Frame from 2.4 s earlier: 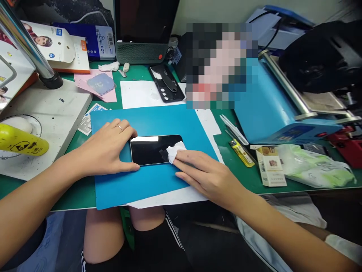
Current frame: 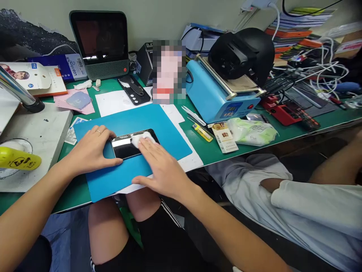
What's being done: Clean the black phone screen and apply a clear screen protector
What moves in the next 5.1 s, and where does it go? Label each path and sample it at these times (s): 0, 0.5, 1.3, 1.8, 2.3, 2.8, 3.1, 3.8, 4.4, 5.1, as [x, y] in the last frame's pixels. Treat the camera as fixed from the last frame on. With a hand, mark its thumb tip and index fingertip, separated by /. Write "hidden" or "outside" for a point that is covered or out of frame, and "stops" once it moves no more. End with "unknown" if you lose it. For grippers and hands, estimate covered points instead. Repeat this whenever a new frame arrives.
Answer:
white cleaning wipe: [141, 139] [150, 137] [128, 150] [150, 132] [152, 141] [141, 137] [130, 151] [129, 140] [136, 125] [151, 144]
left hand: [124, 160]/[115, 141] [124, 161]/[115, 141] [122, 154]/[115, 144] [115, 145]/[115, 142] [115, 142]/[115, 144] [114, 141]/[115, 144] [114, 141]/[115, 145] [120, 149]/[119, 140] [125, 162]/[124, 136] [122, 158]/[128, 132]
right hand: [129, 180]/[134, 141] [139, 176]/[143, 141] [124, 186]/[124, 155] [144, 156]/[146, 137] [142, 159]/[143, 138] [134, 167]/[133, 144] [135, 168]/[126, 159] [136, 140]/[136, 144] [140, 122]/[137, 130] [160, 138]/[162, 148]

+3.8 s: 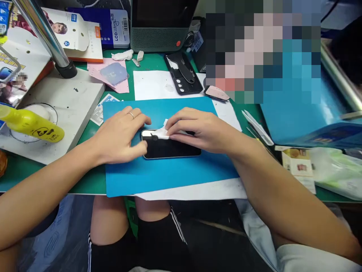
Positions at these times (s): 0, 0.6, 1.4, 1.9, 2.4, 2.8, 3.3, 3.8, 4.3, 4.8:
white cleaning wipe: [162, 132] [180, 117] [189, 144] [192, 137] [191, 140] [192, 138] [193, 143] [187, 144] [189, 141] [184, 144]
left hand: [149, 142]/[149, 129] [152, 158]/[157, 127] [148, 153]/[164, 123] [147, 154]/[164, 124] [151, 153]/[163, 126] [151, 155]/[163, 125] [154, 151]/[161, 126] [154, 154]/[166, 125] stops
right hand: [173, 136]/[169, 140] [190, 114]/[177, 122] [205, 141]/[201, 154] [197, 141]/[209, 149] [195, 143]/[208, 149] [195, 142]/[208, 148] [197, 146]/[211, 152] [194, 146]/[206, 156] [193, 144]/[203, 155] [191, 146]/[198, 158]

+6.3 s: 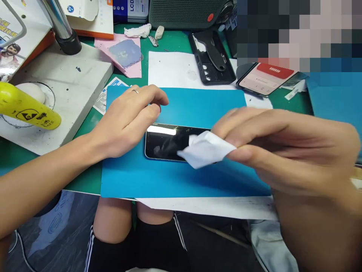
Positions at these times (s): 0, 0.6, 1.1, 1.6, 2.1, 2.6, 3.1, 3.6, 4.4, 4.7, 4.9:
white cleaning wipe: [206, 150] [171, 123] [162, 135] [151, 126] [183, 126] [207, 126] [180, 113] [212, 134] [196, 131] [211, 137] [197, 132]
left hand: [153, 107]/[166, 110] [148, 112]/[162, 110] [151, 111]/[162, 109] [149, 101]/[160, 101] [138, 70]/[146, 44] [148, 85]/[156, 81] [146, 82]/[153, 74] [145, 84]/[153, 79] [147, 84]/[155, 83] stops
right hand: [216, 145]/[225, 150] [175, 207]/[164, 139] [167, 217]/[156, 150] [145, 226]/[138, 141] [173, 220]/[170, 131] [181, 205]/[189, 130] [143, 192]/[157, 116] [181, 188]/[198, 128] [169, 189]/[181, 124] [182, 192]/[198, 131] [163, 199]/[175, 126]

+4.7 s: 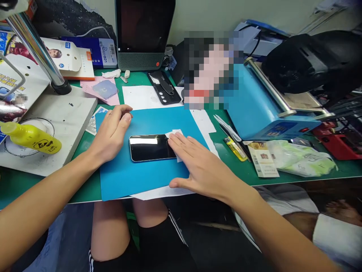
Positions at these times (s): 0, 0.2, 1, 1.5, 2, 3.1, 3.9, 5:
black smartphone: [154, 147] [154, 147] [154, 147] [155, 148] [154, 136] [160, 140] [160, 152] [161, 154]
white cleaning wipe: [176, 141] [165, 139] [185, 140] [190, 150] stops
left hand: [130, 114]/[134, 112] [129, 114]/[133, 113] [134, 117]/[136, 117] [135, 119]/[137, 121] [142, 146]/[139, 122] [155, 178]/[167, 115] [166, 191]/[177, 126] [167, 189]/[179, 127]
right hand: [167, 185]/[168, 138] [154, 193]/[152, 137] [180, 178]/[181, 140] [157, 161]/[149, 137] [154, 147]/[149, 121] [154, 157]/[156, 119] [153, 203]/[157, 147] [156, 189]/[164, 154]

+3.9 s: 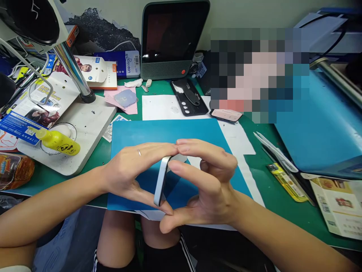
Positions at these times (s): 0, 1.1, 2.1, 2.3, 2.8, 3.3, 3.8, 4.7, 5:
black smartphone: [167, 175] [168, 178] [164, 151] [170, 159] [172, 165] [169, 161] [170, 161] [166, 161] [166, 162]
white cleaning wipe: [194, 162] [194, 162] [194, 162] [194, 162] [194, 162] [194, 162] [194, 162] [194, 162] [222, 177]
clear screen protector: hidden hidden [251, 117] [221, 110] [172, 128] [166, 131] [168, 131] [166, 135] [166, 135]
left hand: [172, 217]/[189, 151] [174, 215]/[192, 153] [169, 175]/[159, 135] [168, 183]/[164, 142] [158, 181]/[163, 146] [154, 176]/[162, 144] [153, 174]/[164, 144] [150, 171]/[159, 147] [150, 172]/[158, 151]
right hand: [156, 226]/[165, 169] [161, 212]/[173, 177] [204, 135]/[289, 68] [212, 136]/[273, 84] [180, 139]/[191, 102] [182, 132]/[182, 112] [187, 127]/[182, 129] [195, 145]/[204, 142] [202, 156]/[200, 154]

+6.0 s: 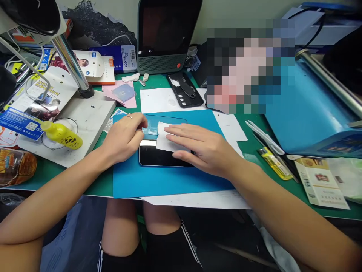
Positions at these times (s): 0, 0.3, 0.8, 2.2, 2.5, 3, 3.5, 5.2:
white cleaning wipe: [169, 138] [161, 155] [159, 159] [177, 160] [170, 155] [180, 159] [148, 152] [204, 159]
left hand: [140, 131]/[144, 131] [140, 134]/[145, 136] [140, 133]/[145, 136] [144, 122]/[145, 130] [146, 124]/[146, 132] [143, 121]/[145, 128] [142, 119]/[143, 129] [154, 147]/[152, 140]
right hand: [172, 156]/[160, 138] [163, 218]/[150, 165] [136, 202]/[136, 153] [152, 181]/[158, 146] [139, 179]/[153, 140] [154, 178]/[164, 143] [114, 188]/[129, 137] unknown

